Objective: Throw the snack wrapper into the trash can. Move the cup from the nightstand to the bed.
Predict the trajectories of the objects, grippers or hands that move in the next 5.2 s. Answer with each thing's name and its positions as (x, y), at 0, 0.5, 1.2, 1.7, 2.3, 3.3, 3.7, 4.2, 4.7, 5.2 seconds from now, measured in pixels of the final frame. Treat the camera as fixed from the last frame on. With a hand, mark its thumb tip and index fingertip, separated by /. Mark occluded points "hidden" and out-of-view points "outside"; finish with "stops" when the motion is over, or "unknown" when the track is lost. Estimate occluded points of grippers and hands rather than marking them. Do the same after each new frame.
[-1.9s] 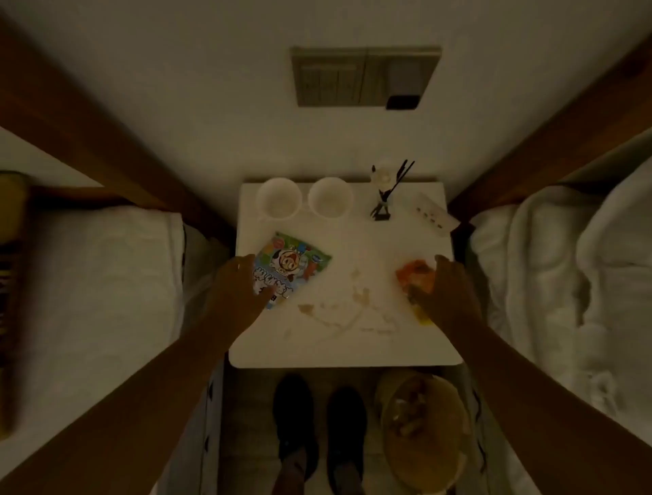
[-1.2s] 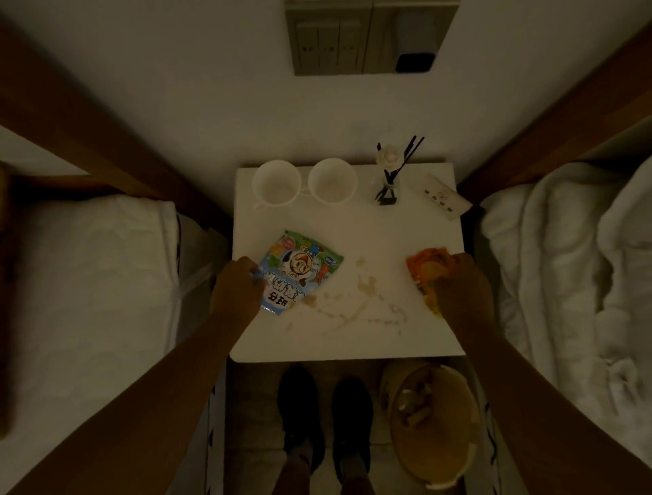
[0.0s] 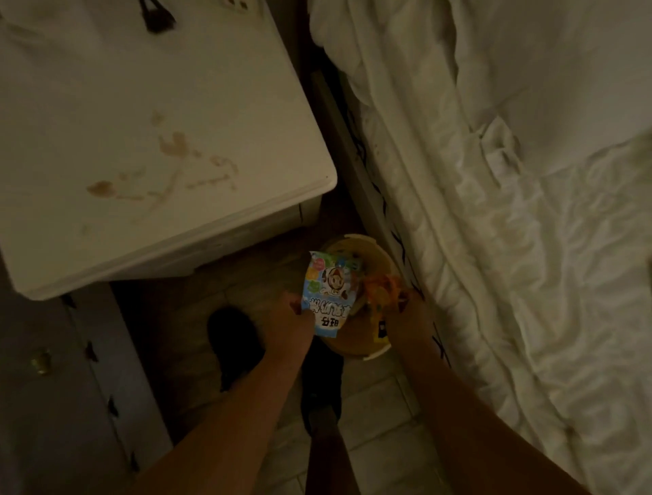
blue and green snack wrapper: (330, 292) (338, 297) (300, 311) hidden hidden hidden hidden hidden hidden hidden
orange snack wrapper: (381, 302) (368, 294) (331, 306) hidden hidden hidden hidden hidden hidden hidden
left hand: (307, 309)/(306, 304) (330, 302)/(330, 302) (198, 223)/(191, 220) outside outside outside outside outside outside outside
right hand: (382, 289)/(387, 297) (383, 297)/(387, 295) (295, 200)/(292, 203) (77, 120)/(85, 113) (13, 55)/outside outside outside outside outside outside

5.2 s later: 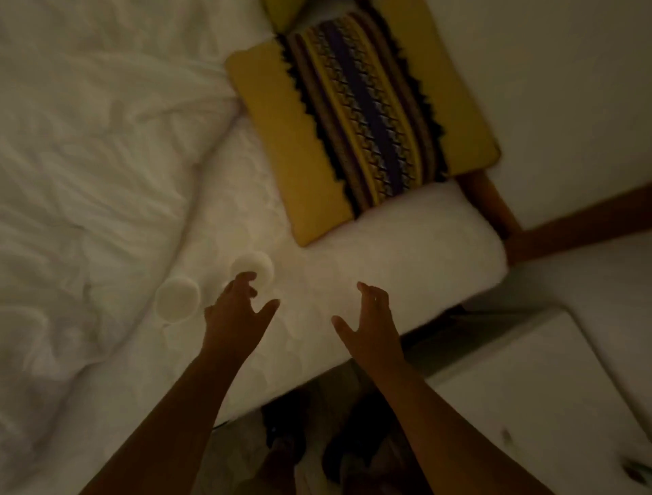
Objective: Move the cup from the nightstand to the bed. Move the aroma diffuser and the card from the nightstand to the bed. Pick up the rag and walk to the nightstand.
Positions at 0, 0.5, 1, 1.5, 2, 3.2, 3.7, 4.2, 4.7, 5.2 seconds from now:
reed diffuser with white flower: (637, 472) (637, 472) (637, 472) (648, 483) (592, 412) (322, 262) (324, 268) (324, 292) hidden hidden
small white printed card: outside outside outside outside (644, 471) (380, 252) (381, 256) (404, 282) hidden hidden
left hand: (278, 300)/(254, 275) (487, 374)/(480, 348) (614, 466)/(622, 435) outside (603, 435)/(605, 410) (338, 269)/(327, 258) (333, 284)/(306, 261) (303, 381)/(273, 330) unknown
right hand: (333, 315)/(360, 282) (530, 421)/(532, 412) outside outside (640, 475)/(649, 472) (384, 253)/(381, 242) (384, 263)/(389, 237) (343, 363)/(348, 321) outside unknown

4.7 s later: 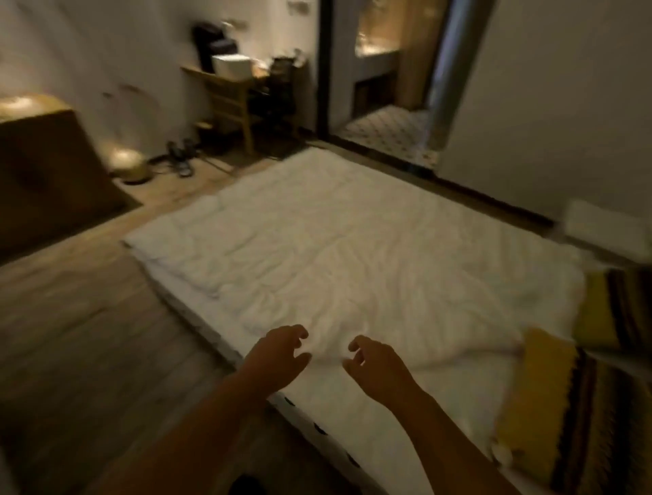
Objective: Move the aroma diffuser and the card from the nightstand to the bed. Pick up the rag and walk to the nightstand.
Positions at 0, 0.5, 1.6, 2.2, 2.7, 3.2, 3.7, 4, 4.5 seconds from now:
green rag: hidden outside outside outside outside outside outside outside (5, 109)
left hand: (313, 353)/(309, 335) (38, 312)/(38, 298) outside outside outside outside outside outside outside
right hand: (341, 359)/(349, 349) (92, 295)/(105, 283) outside outside outside outside outside outside outside/(2, 100)

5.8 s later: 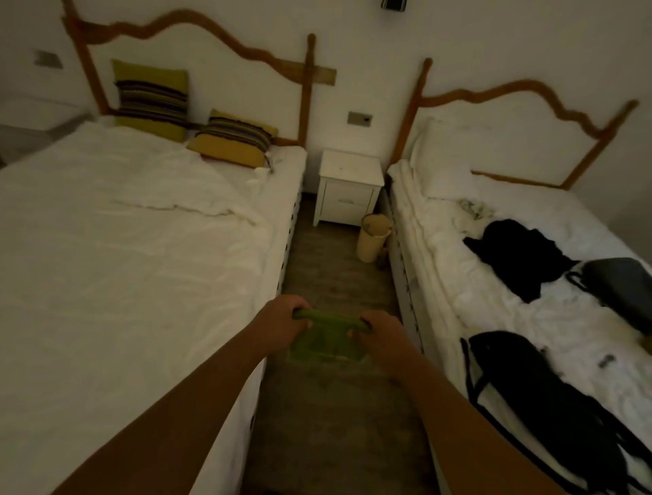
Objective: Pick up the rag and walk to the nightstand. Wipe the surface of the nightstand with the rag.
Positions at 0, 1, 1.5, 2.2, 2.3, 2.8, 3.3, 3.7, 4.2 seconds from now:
green rag: (328, 336) (349, 176) (345, 155) (342, 160) (341, 164) (339, 176) (339, 175) (338, 176) (355, 162)
left hand: (309, 320)/(308, 318) (339, 160)/(340, 160) (337, 145)/(337, 145) (337, 150)/(335, 151) (335, 155)/(334, 154) (333, 168)/(332, 168) (331, 162)/(331, 162) (334, 159)/(336, 158) (337, 159)/(337, 157)
right hand: (350, 334)/(358, 338) (361, 167)/(363, 169) (352, 144)/(356, 146) (350, 153)/(352, 155) (349, 157)/(350, 159) (346, 169)/(349, 169) (337, 170)/(334, 168) (333, 172)/(331, 169) (349, 160)/(349, 158)

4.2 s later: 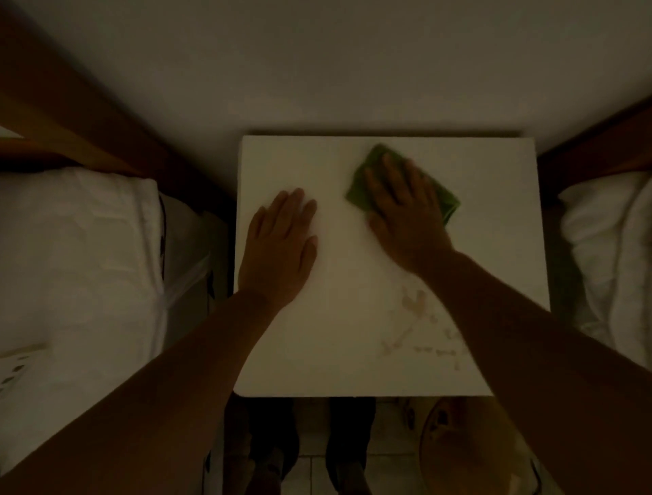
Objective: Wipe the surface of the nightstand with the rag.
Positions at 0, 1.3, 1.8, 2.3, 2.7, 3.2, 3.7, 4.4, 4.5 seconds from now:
green rag: (401, 190) (312, 361) (517, 213) (526, 243) (345, 306) (386, 358) (532, 304) (323, 347) (300, 348)
left hand: (310, 236)/(308, 202) (309, 234)/(309, 202) (312, 235)/(310, 200) (307, 233)/(310, 198) (323, 238)/(316, 198) (323, 239)/(315, 198) (323, 239)/(317, 199) (277, 303)/(280, 270) (269, 321)/(273, 283)
right hand: (371, 214)/(372, 176) (290, 404)/(273, 360) (487, 230)/(496, 190) (483, 255)/(507, 219) (306, 345)/(312, 290) (353, 391)/(357, 343) (494, 324)/(517, 284) (272, 394)/(283, 335) (251, 402)/(249, 346)

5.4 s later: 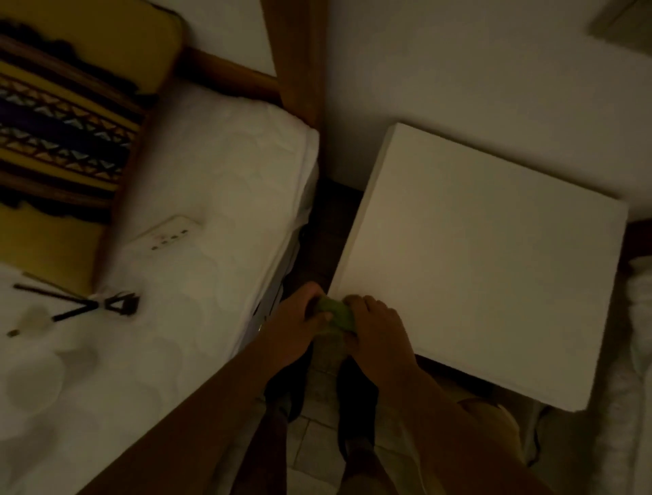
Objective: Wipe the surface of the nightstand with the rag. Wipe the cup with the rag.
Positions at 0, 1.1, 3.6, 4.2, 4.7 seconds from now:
green rag: (335, 313) outside outside outside outside
left hand: (329, 312)/(326, 311) outside outside outside outside
right hand: (345, 327)/(345, 305) outside outside outside outside

